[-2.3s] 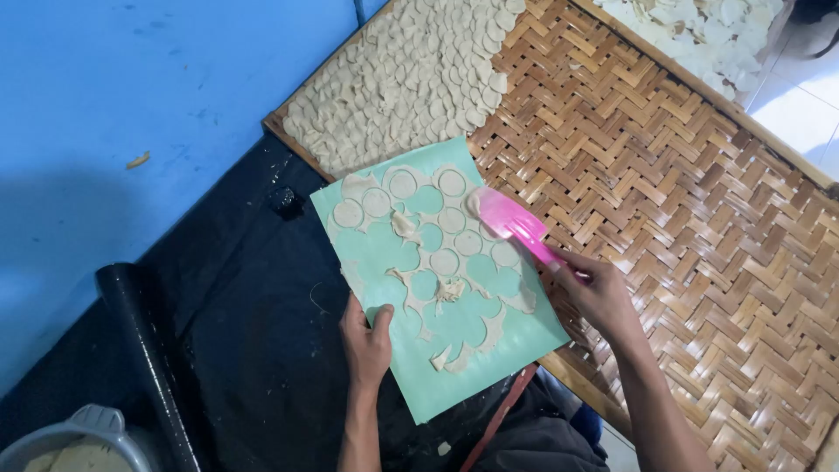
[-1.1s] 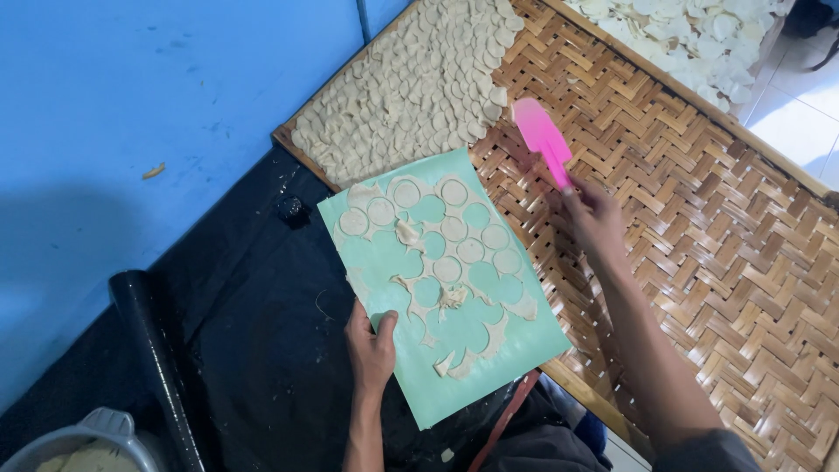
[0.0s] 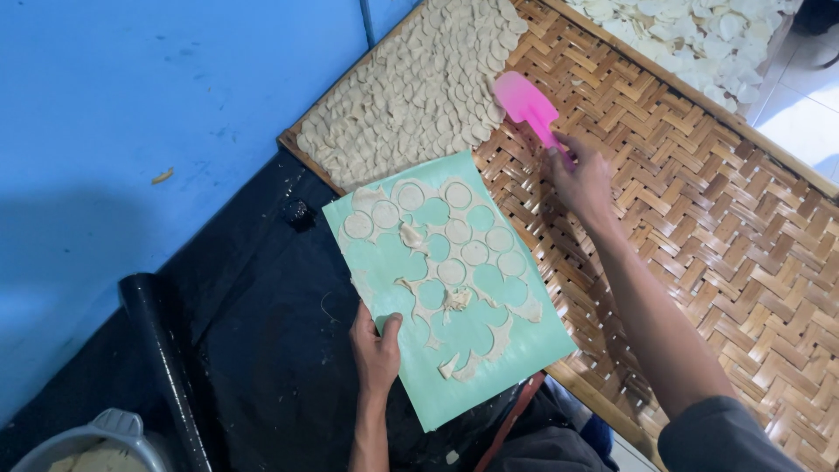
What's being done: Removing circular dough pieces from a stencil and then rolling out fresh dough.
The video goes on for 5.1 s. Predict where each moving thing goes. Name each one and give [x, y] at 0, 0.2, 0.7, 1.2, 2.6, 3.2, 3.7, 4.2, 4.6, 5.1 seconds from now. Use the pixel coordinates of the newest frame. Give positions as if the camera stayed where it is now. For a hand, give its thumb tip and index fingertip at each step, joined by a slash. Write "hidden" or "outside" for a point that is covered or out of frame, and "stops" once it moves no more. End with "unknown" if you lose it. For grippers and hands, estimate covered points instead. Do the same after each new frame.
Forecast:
pink plastic spatula: [532, 110] [536, 122] [530, 226] [518, 214] [501, 199] [534, 80] [541, 91] [498, 187] [469, 208] [467, 209]
round dough piece: [458, 195] [458, 195] [458, 195] [458, 195] [465, 168] [504, 53] [498, 70] stops
right hand: [554, 151]/[555, 134] [562, 170]/[563, 150] [568, 270]/[567, 250] [553, 253]/[553, 232] [544, 248]/[530, 235] [555, 128]/[553, 115] [563, 134]/[566, 117] [538, 232]/[535, 210] [508, 251]/[501, 231] [508, 252]/[501, 229]

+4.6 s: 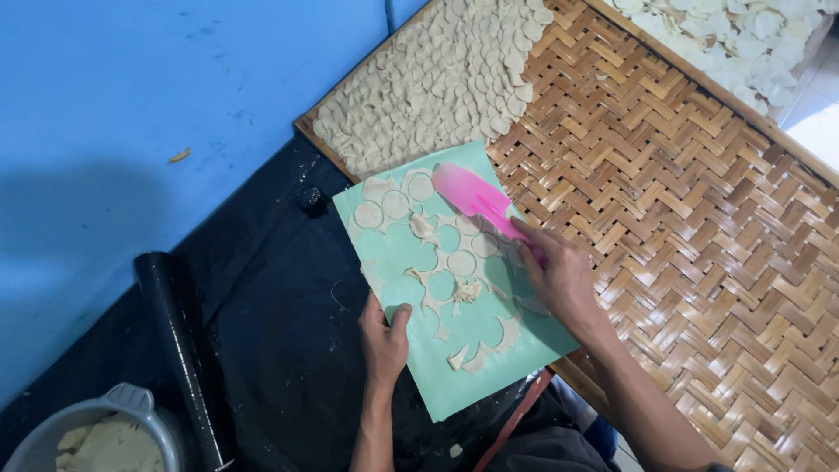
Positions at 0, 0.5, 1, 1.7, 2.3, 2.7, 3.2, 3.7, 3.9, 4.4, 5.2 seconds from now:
pink plastic spatula: [480, 201] [478, 202] [463, 203] [478, 174] [555, 74] [565, 85] [567, 114] [445, 230] [453, 223] [447, 217] [441, 212]
round dough piece: [419, 186] [419, 186] [419, 186] [436, 148] [529, 44] [525, 69] stops
right hand: [518, 246]/[511, 225] [518, 247]/[511, 224] [501, 245]/[497, 223] [522, 229]/[506, 213] [573, 122]/[573, 108] [579, 130]/[586, 111] [586, 171]/[592, 146] [496, 273]/[484, 246] [500, 269]/[489, 242] [495, 267]/[487, 239] [487, 255]/[480, 229]

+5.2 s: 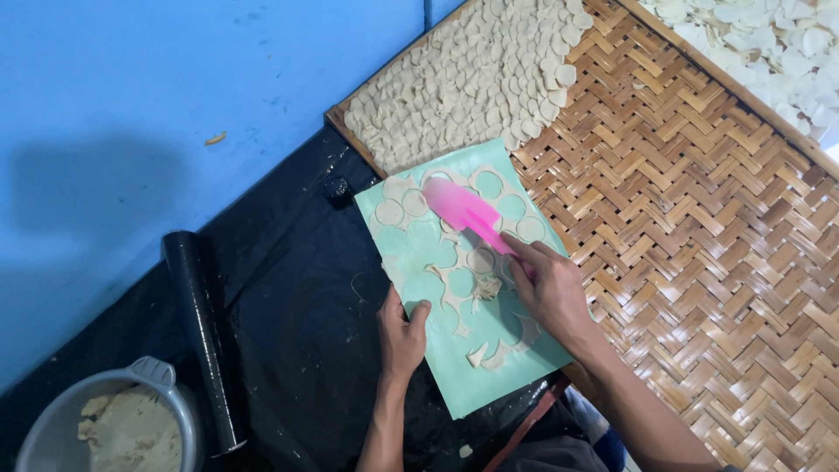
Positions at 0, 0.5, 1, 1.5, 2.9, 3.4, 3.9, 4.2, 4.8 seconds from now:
pink plastic spatula: [468, 212] [462, 213] [464, 209] [575, 127] [496, 170] [450, 219] [444, 218] [445, 222] [437, 219]
round dough piece: [414, 202] [416, 197] [419, 184] [549, 93] hidden hidden hidden hidden hidden
right hand: [511, 259]/[506, 232] [509, 262]/[501, 236] [514, 260]/[498, 241] [589, 186]/[586, 168] [539, 221]/[534, 197] [492, 269]/[487, 242] [490, 269]/[483, 240] stops

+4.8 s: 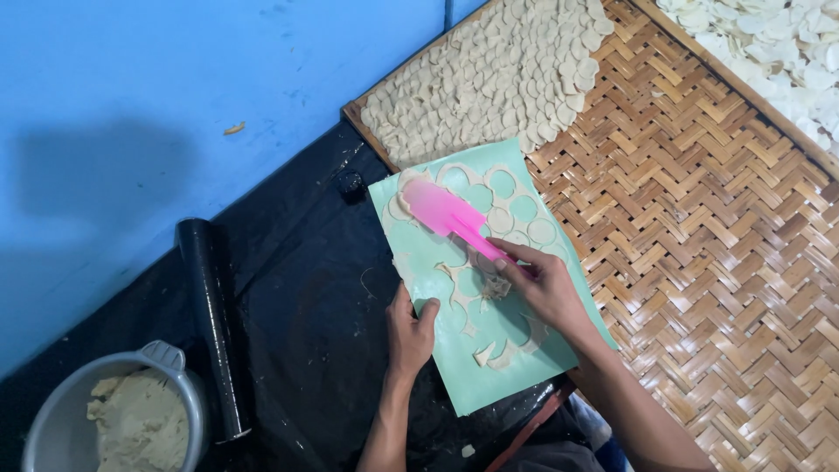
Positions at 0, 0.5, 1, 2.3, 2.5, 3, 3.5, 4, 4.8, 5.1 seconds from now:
pink plastic spatula: [451, 216] [446, 219] [594, 117] [584, 149] [578, 187] [549, 223] [554, 225] [542, 214] [526, 210] [520, 213]
green sheet with cut dough: [486, 271] [485, 271] [490, 270] [490, 271] [483, 260] [425, 234] stops
round dough piece: [401, 205] [402, 200] [568, 84] hidden hidden hidden hidden hidden hidden hidden
round dough piece: [540, 231] [540, 231] [540, 231] [540, 231] [540, 231] [540, 231] [540, 231] [540, 231] [540, 231] [480, 192]
left hand: [433, 299]/[426, 271] [434, 298]/[427, 269] [435, 297]/[426, 265] [437, 299]/[432, 275] [428, 294]/[425, 271] [368, 264]/[365, 251] [366, 266]/[362, 260] stops
right hand: [498, 266]/[491, 240] [504, 267]/[488, 249] [614, 176]/[608, 161] [608, 204]/[611, 180] [603, 250]/[608, 226] [586, 279]/[584, 257] [589, 282]/[590, 256] [584, 265]/[580, 245] [564, 252]/[562, 234] [564, 260]/[556, 245]

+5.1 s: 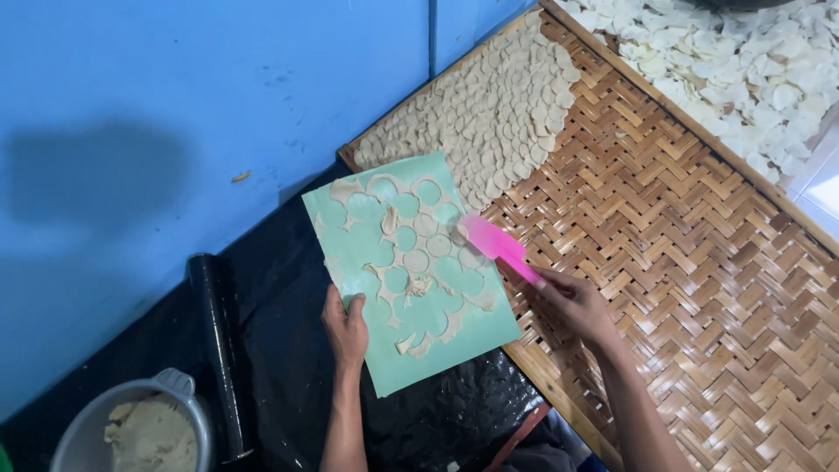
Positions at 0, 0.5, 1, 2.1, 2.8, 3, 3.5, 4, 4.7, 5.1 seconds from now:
pink plastic spatula: [499, 246] [571, 176] [585, 110] [482, 258] [470, 262] [465, 263] [460, 265] [479, 254] [587, 101] [589, 107]
round dough piece: [463, 228] [544, 147] [564, 83] hidden hidden hidden hidden hidden hidden hidden
round dough piece: [416, 261] [416, 261] [416, 261] [416, 261] [416, 261] [427, 251] [423, 248] [442, 227] [562, 77] [564, 84]
left hand: [358, 296]/[356, 295] [372, 289]/[365, 269] [368, 290]/[365, 284] [365, 280]/[359, 271] stops
right hand: [540, 289]/[533, 275] [592, 229]/[585, 214] [599, 147]/[600, 138] [517, 304]/[517, 284] [509, 301]/[504, 283] [505, 305]/[500, 288] [506, 308]/[495, 291] [520, 298]/[505, 285] [596, 145]/[597, 134] [597, 144]/[600, 136]

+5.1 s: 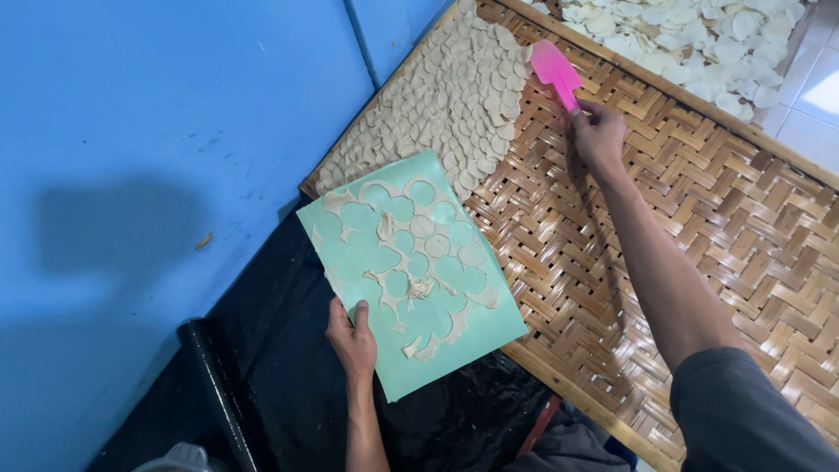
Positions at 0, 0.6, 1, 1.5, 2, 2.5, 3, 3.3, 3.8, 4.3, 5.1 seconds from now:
pink plastic spatula: [558, 75] [498, 187] [490, 246] [485, 250] [476, 251] [546, 151] [573, 72] [585, 73] [505, 158] [478, 236] [472, 222]
round dough piece: [438, 245] [438, 245] [438, 245] [440, 242] [436, 239] [513, 126] [539, 50] [535, 59] stops
right hand: [574, 112]/[575, 102] [544, 227]/[535, 211] [533, 288]/[529, 265] [528, 284]/[522, 266] [528, 286]/[518, 272] [576, 203]/[570, 188] [589, 116]/[588, 106] [599, 120]/[602, 102] [536, 212]/[534, 187] [516, 279]/[513, 259] [520, 264]/[508, 242]

